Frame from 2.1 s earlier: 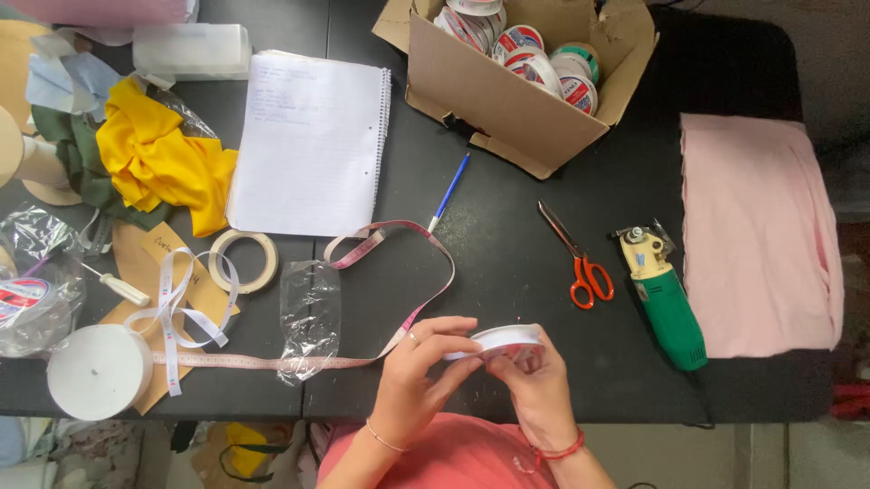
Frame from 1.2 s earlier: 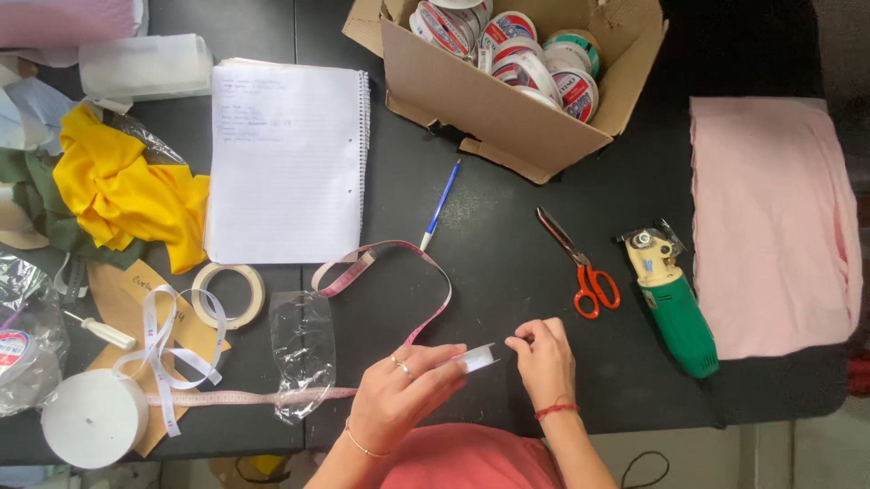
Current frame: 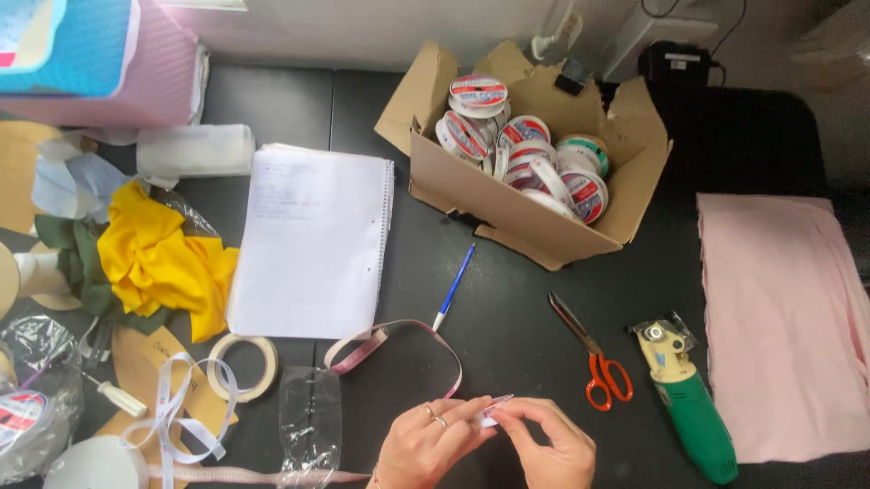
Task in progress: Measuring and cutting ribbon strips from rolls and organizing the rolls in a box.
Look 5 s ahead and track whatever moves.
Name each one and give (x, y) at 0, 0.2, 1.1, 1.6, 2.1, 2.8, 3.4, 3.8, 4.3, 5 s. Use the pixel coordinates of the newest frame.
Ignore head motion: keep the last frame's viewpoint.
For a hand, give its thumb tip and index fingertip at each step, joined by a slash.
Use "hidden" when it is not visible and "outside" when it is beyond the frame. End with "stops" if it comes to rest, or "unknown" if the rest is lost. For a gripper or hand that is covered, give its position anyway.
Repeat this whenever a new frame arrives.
cardboard box: (527, 166) (527, 166) (524, 193) (529, 214) stops
white ribbon roll with red and blue label: (489, 412) (493, 392) (547, 212) (548, 226) stops
small ribbon roll with red and blue label: (462, 134) (462, 134) (462, 134) (462, 134) (466, 198) (403, 269) (423, 278) (433, 278) (432, 288) (423, 286)
white ribbon roll with red stamp: hidden hidden hidden hidden hidden (476, 164) (500, 162) (550, 170) (542, 332) (436, 474)
white ribbon roll with red and blue label: (478, 95) (478, 95) (478, 95) (500, 151) (550, 174) stops
white ribbon roll with red and blue label: hidden hidden hidden hidden hidden (493, 166) (508, 153) (500, 150) stops
left hand: (494, 427)/(467, 433) (505, 401)/(472, 407) (466, 220)/(464, 215) (465, 211)/(453, 206) (443, 192)/(438, 179) (386, 267)/(379, 256) (408, 267)/(403, 256) (426, 279)/(413, 260) (429, 290)/(420, 265) outside/(434, 479)
right hand: (495, 406)/(495, 411) (500, 392)/(504, 385) (555, 202)/(560, 190) (529, 170)/(489, 157) (483, 176)/(481, 174) (513, 162)/(512, 165) (538, 165)/(537, 158) (592, 177)/(593, 166) (578, 334)/(574, 321) (568, 447)/(527, 451)

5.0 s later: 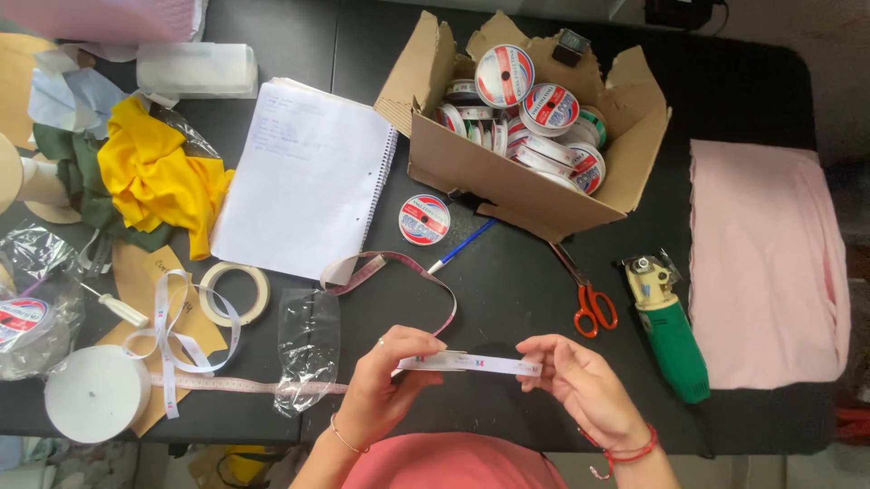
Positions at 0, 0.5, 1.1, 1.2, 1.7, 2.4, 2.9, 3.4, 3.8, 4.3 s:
orange-handled scissors: (585, 291) (585, 291) (585, 291) (577, 293) (581, 322) (478, 430) (460, 430) (460, 417) (465, 415) (468, 417)
white ribbon roll with red stamp: (435, 361) (419, 404) (419, 395) (419, 396) (420, 402) (409, 402) (409, 403) (416, 398) (423, 395) (423, 395)
white printed ribbon strip: (500, 365) (497, 365) (495, 347) (494, 350) (495, 349) (500, 346) (490, 346) stops
left hand: (438, 371)/(436, 352) (413, 394)/(414, 388) (423, 389)/(419, 391) (416, 386)/(416, 393) (413, 396)/(417, 390) (432, 405)/(411, 396) (413, 408)/(423, 396) (431, 396)/(439, 392) stops
right hand: (559, 343)/(520, 351) (559, 350)/(553, 344) (564, 311)/(562, 305) (588, 308)/(593, 289) (586, 357)/(582, 328) (489, 452)/(471, 460) (463, 471)/(464, 457) (451, 468)/(462, 431) (460, 463)/(469, 442) (472, 469)/(478, 452)

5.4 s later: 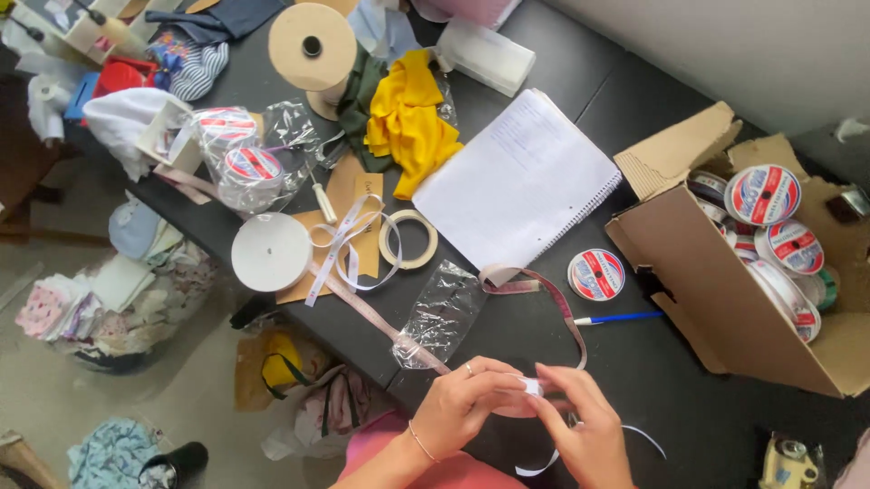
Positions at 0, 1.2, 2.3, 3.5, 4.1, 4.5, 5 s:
white ribbon roll with red stamp: (517, 397) (214, 238) (234, 186) (681, 384) (638, 365) (650, 349) (653, 352)
left hand: (503, 389)/(522, 387) (174, 228)/(184, 220) (211, 179)/(213, 170) (695, 364)/(735, 372) (653, 355)/(657, 327) (661, 334)/(673, 320) (794, 250)/(797, 265)
right hand: (534, 399)/(536, 371) (169, 103)/(165, 100) (218, 148)/(223, 152) (767, 383)/(754, 363) (811, 280)/(803, 228) (827, 275)/(835, 240) (792, 331)/(793, 254)

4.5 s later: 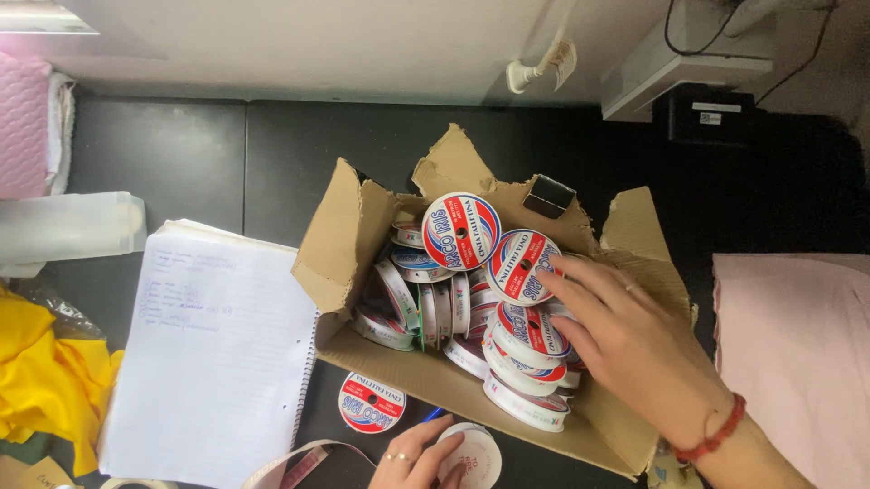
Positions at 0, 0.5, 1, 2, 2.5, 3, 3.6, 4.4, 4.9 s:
white ribbon roll with red and blue label: (530, 333) (526, 351) (741, 354) hidden hidden hidden (685, 354) hidden hidden
white ribbon roll with red and blue label: (523, 266) (523, 266) (523, 266) (523, 266) (633, 397) (666, 377) (699, 358) hidden hidden
white ribbon roll with red and blue label: (461, 231) (461, 231) (461, 231) (452, 251) (444, 443) (810, 416) (713, 363) stops
left hand: (454, 457)/(457, 434) (445, 439)/(467, 443) (376, 482)/(382, 480) (417, 266)/(439, 234) (391, 466)/(396, 427) (513, 429)/(515, 458) (573, 397)/(581, 323) (335, 250)/(354, 253) (416, 266)/(421, 268)
right hand: (558, 321)/(542, 274) (566, 391)/(505, 327) (749, 389)/(783, 311) (657, 341)/(657, 305) (613, 319)/(617, 277) (760, 410)/(792, 377) (761, 387)/(802, 358) (613, 357)/(611, 309) unknown

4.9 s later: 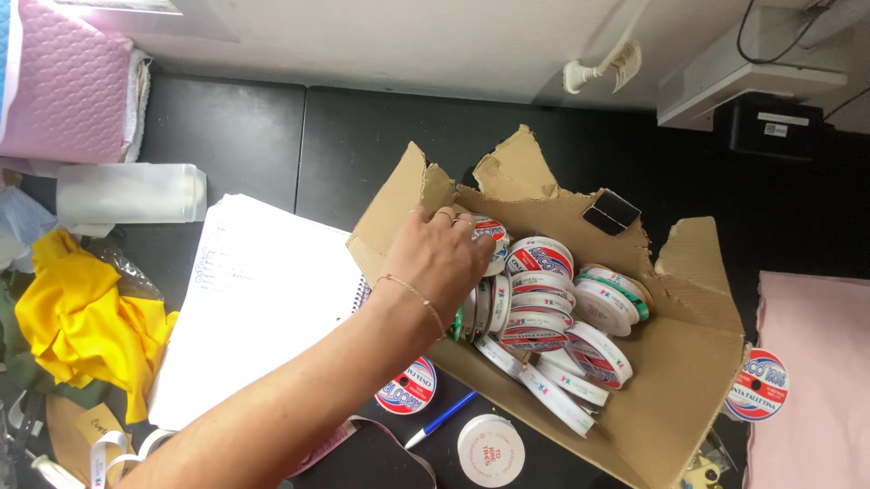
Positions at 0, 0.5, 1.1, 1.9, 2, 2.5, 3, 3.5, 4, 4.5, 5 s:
white ribbon roll with colorful logos: (556, 401) (556, 401) (556, 401) (590, 409) (593, 422) (618, 426) (688, 365) (608, 382) (588, 374) stops
left hand: (475, 258)/(478, 260) (389, 280)/(385, 276) (367, 320)/(356, 338) (364, 319)/(357, 338) (364, 322)/(358, 338) (363, 332)/(356, 339) (361, 334)/(357, 340) (361, 334)/(355, 340) (365, 325)/(360, 337) (367, 319)/(360, 337) (370, 317)/(360, 336)

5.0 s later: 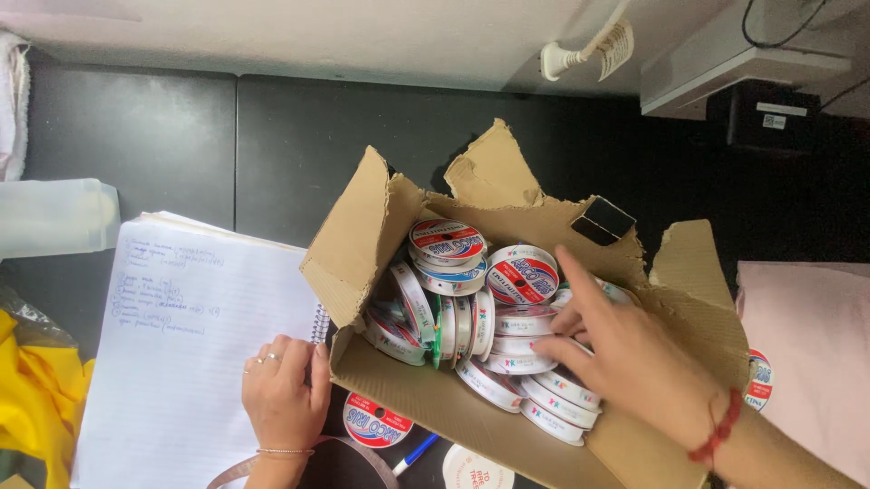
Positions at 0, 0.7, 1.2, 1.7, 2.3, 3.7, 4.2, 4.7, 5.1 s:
white ribbon roll with colorful logos and red stamp: hidden hidden hidden hidden hidden (589, 315) outside outside outside
left hand: (317, 344)/(307, 367) (314, 343)/(305, 367) (316, 344)/(305, 367) (316, 344)/(305, 368) (316, 344)/(306, 367) (316, 348)/(309, 363) outside outside outside
right hand: (541, 347)/(552, 253) (538, 359)/(547, 345) (540, 351)/(553, 343) (538, 351)/(552, 341) (540, 345)/(550, 338) (603, 340)/(611, 332) outside outside outside

